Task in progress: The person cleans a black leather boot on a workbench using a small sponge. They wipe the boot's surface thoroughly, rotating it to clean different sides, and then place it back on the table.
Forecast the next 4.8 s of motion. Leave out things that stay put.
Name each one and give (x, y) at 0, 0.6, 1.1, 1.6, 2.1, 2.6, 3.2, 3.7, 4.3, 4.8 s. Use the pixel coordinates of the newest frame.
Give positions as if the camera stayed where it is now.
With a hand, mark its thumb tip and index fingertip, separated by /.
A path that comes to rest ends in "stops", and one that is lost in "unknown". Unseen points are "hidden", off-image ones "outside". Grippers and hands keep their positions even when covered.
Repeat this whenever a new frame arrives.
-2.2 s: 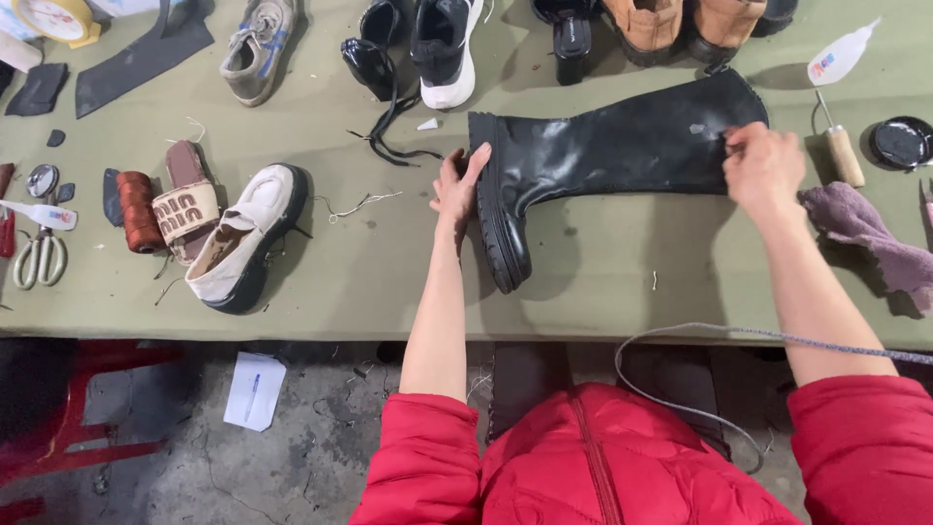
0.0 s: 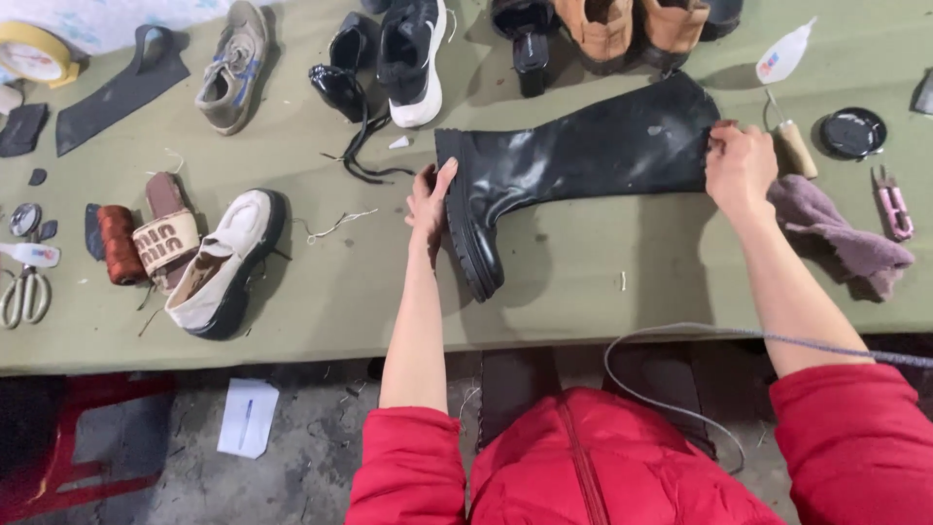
tall black leather boot: (569, 157) (570, 159) (567, 162) (569, 159) (569, 157) (578, 151) (580, 155) (576, 154) (561, 160) (448, 183)
small brown sponge: (717, 134) (668, 149) (625, 163) (753, 140) (764, 142) stops
left hand: (455, 160)/(432, 170) (454, 162)/(433, 170) (451, 166)/(432, 167) (452, 166)/(432, 168) (424, 171)/(411, 174) (583, 232)/(570, 168) (567, 194)/(562, 166) (550, 195)/(543, 156) (520, 168)/(524, 153) (379, 169)/(380, 153)
right hand: (701, 148)/(703, 135) (668, 173)/(665, 164) (628, 180)/(620, 168) (771, 139)/(758, 129) (670, 173)/(683, 158) (680, 168)/(695, 152) (693, 165)/(699, 155) (701, 166)/(698, 158) (732, 163)/(729, 143) (714, 159)/(693, 158)

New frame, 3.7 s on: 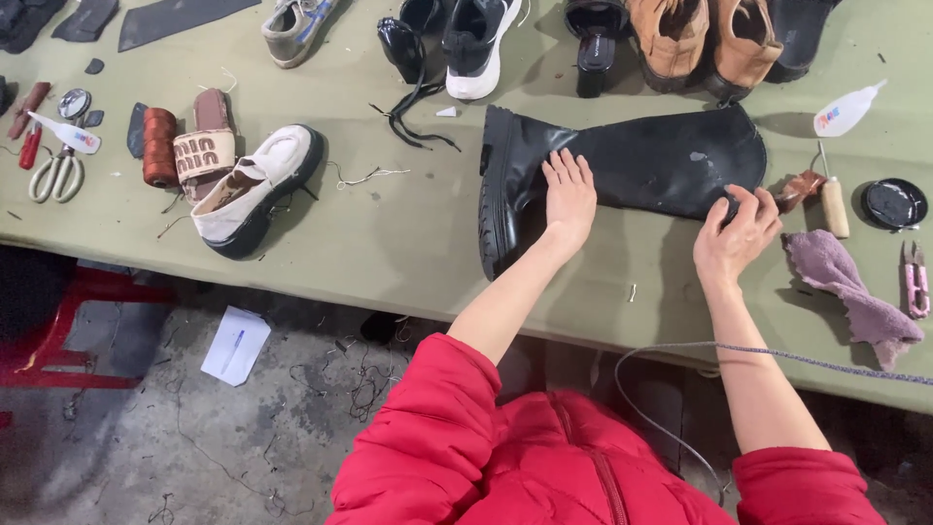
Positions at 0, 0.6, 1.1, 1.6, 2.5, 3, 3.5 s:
tall black leather boot: (612, 163) (597, 165) (483, 161) (546, 159) (577, 212) (581, 217) (563, 197)
left hand: (577, 198)/(580, 158) (555, 163)/(562, 150) (421, 131)/(426, 116) (470, 126)/(480, 114) (510, 193)/(526, 155) (509, 252)/(496, 186) (503, 157)/(486, 130)
right hand: (731, 202)/(730, 194) (762, 203)/(764, 184) (746, 198)/(725, 192) (739, 196)/(718, 194) (729, 203)/(712, 202) stops

